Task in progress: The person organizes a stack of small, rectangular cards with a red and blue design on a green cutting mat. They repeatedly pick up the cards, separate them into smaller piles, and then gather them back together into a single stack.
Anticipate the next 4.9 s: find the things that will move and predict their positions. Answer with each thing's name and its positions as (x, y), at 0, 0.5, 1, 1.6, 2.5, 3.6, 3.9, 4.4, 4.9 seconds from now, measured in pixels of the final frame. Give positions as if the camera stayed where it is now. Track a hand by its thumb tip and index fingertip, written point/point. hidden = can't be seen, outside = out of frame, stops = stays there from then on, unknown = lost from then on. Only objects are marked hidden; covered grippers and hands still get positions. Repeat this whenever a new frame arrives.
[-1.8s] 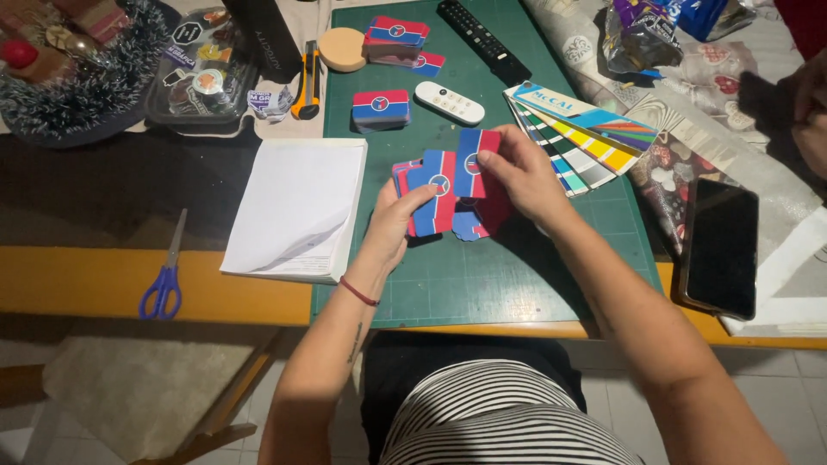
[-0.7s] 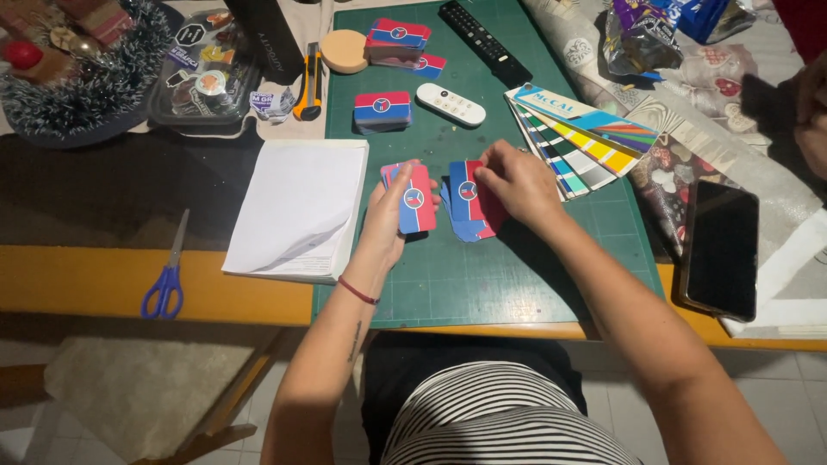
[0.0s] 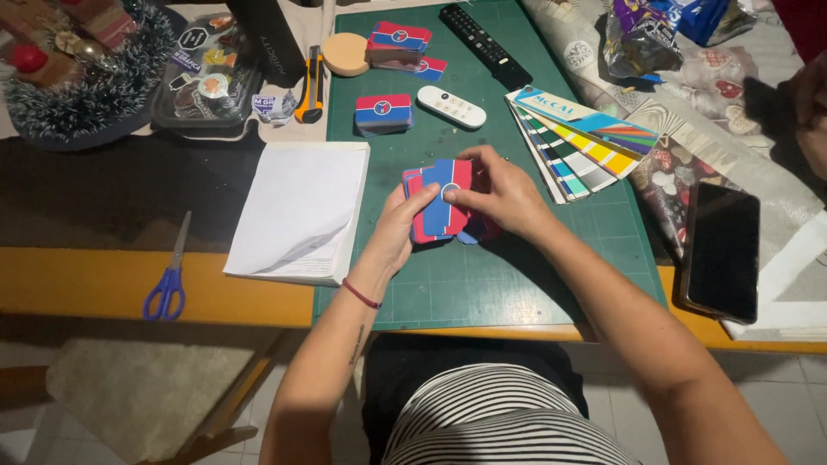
stack of red and blue cards: (429, 203) (416, 194) (420, 198) (424, 201) (422, 202) (410, 199) (417, 200) (411, 194) (407, 199)
left hand: (436, 184)/(436, 175) (425, 178)/(417, 168) (435, 186)/(419, 163) (438, 190)/(430, 166) (438, 189)/(429, 164) (427, 182)/(415, 164) (439, 190)/(421, 163) (417, 182)/(397, 157) (423, 176)/(411, 163)
right hand: (446, 202)/(461, 159) (479, 165)/(480, 169) (466, 174)/(475, 158) (475, 169)/(474, 157) (464, 173)/(464, 173) (467, 167)/(466, 173) (466, 169)/(464, 174) (475, 182)/(484, 166) (473, 190)/(482, 175)

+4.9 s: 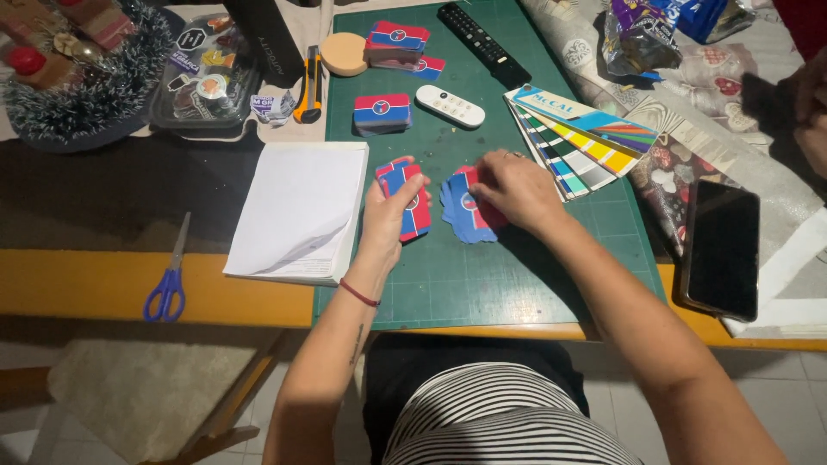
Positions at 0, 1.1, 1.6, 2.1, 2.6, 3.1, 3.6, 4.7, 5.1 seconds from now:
stack of red and blue cards: (406, 199) (432, 210) (427, 199) (423, 198) (430, 201) (417, 193) (427, 199) (410, 193) (411, 192)
small pile of red and blue cards: (472, 207) (472, 207) (472, 207) (472, 207) (472, 207) (472, 207) (472, 207) (452, 199) (454, 199)
left hand: (422, 176)/(410, 163) (440, 196)/(445, 183) (440, 190)/(436, 179) (439, 191)/(429, 179) (443, 191)/(437, 181) (431, 185)/(423, 173) (439, 189)/(434, 177) (423, 182)/(414, 171) (424, 181)/(415, 172)
right hand: (472, 189)/(481, 174) (439, 246)/(420, 159) outside/(460, 461) (438, 211)/(437, 182) (450, 181)/(462, 183) (471, 181)/(476, 154) (457, 177)/(469, 192) (451, 223)/(460, 163) (454, 231)/(465, 160)

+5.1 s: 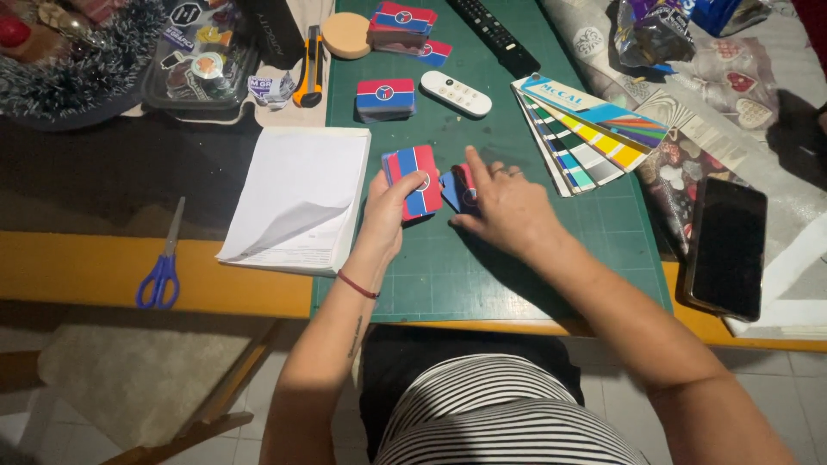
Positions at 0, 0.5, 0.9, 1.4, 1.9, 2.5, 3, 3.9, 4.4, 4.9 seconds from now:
stack of red and blue cards: (413, 181) (412, 181) (412, 179) (412, 181) (413, 181) (415, 188) (427, 197) (423, 186) (437, 193) (415, 184)
small pile of red and blue cards: (460, 189) (474, 200) (468, 199) (468, 197) (476, 197) (476, 197) (477, 196) (480, 204) stops
left hand: (428, 170)/(419, 160) (425, 171)/(417, 159) (425, 168)/(418, 157) (427, 171)/(420, 158) (425, 171)/(421, 157) (432, 179)/(425, 165) (449, 191)/(442, 179) (445, 180)/(436, 166) (456, 188)/(446, 170) (429, 166)/(425, 160)
right hand: (457, 222)/(471, 149) (496, 244)/(470, 172) (479, 238)/(449, 167) (471, 233)/(451, 159) (488, 165)/(499, 133) (496, 177)/(502, 148) (488, 171)/(499, 145) (465, 169)/(467, 146) (460, 174)/(464, 177) (488, 151)/(488, 140)

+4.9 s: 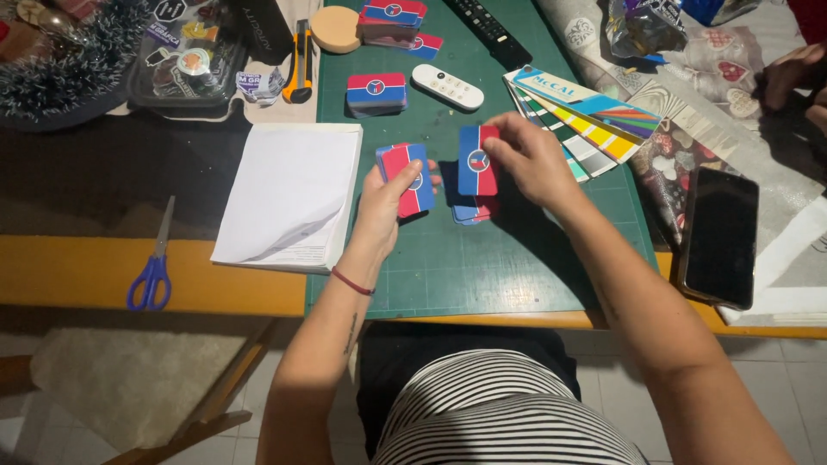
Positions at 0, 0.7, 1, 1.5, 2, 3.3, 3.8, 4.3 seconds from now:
stack of red and blue cards: (407, 180) (417, 193) (417, 192) (419, 194) (411, 184) (430, 178) (436, 161) (428, 164)
left hand: (421, 161)/(417, 156) (436, 174)/(428, 169) (436, 173)/(430, 168) (434, 177)/(428, 168) (425, 165)/(420, 160) (427, 155)/(437, 147) (453, 168)/(428, 132) (447, 172)/(422, 136)
right hand: (481, 145)/(480, 134) (459, 177)/(474, 150) (480, 148)/(488, 145) (448, 189)/(451, 172) (470, 178)/(461, 146) (434, 169)/(434, 134) (445, 169)/(441, 141) (440, 181)/(426, 140)

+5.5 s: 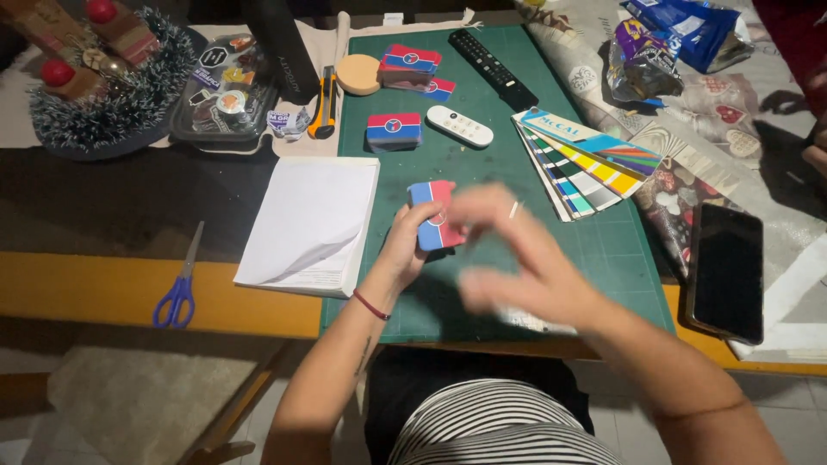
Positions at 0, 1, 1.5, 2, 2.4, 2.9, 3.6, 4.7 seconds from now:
stack of red and blue cards: (437, 214) (441, 218) (421, 207) (432, 211) (437, 214) (418, 206) (439, 220) (433, 215)
left hand: (452, 194)/(442, 195) (459, 218)/(448, 200) (438, 201)/(425, 192) (453, 210)/(437, 193) (453, 210)/(441, 199) (433, 196)/(421, 190) (446, 196)/(446, 204) (454, 209)/(440, 197)
right hand: (457, 297)/(441, 212) (447, 204)/(463, 195) (469, 180)/(469, 172) (451, 200)/(466, 193) (462, 200)/(467, 203) (473, 183)/(472, 176) (444, 222)/(458, 177) (457, 209)/(467, 192)

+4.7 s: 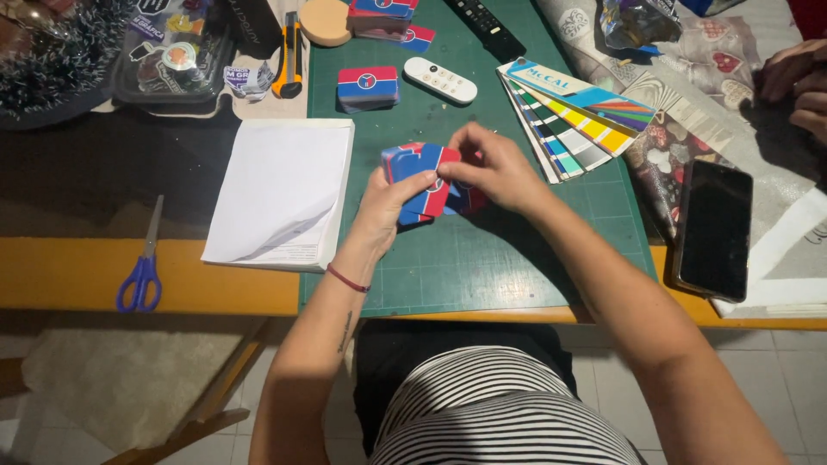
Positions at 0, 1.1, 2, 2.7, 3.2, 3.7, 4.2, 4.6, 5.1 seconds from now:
stack of red and blue cards: (413, 182) (418, 189) (393, 176) (404, 181) (392, 178) (389, 176) (406, 187) (419, 190) (419, 189)
left hand: (436, 175)/(421, 161) (439, 170)/(432, 166) (416, 164)/(401, 153) (432, 172)/(417, 153) (408, 157)/(400, 149) (392, 144)/(397, 148) (408, 147)/(420, 157) (436, 166)/(433, 172) (444, 175)/(434, 169)
right hand: (440, 174)/(450, 155) (440, 177)/(456, 139) (489, 130)/(481, 111) (447, 162)/(456, 147) (465, 160)/(465, 130) (521, 90)/(502, 93) (417, 193)/(433, 122) (424, 198)/(429, 131) (453, 150)/(451, 112)

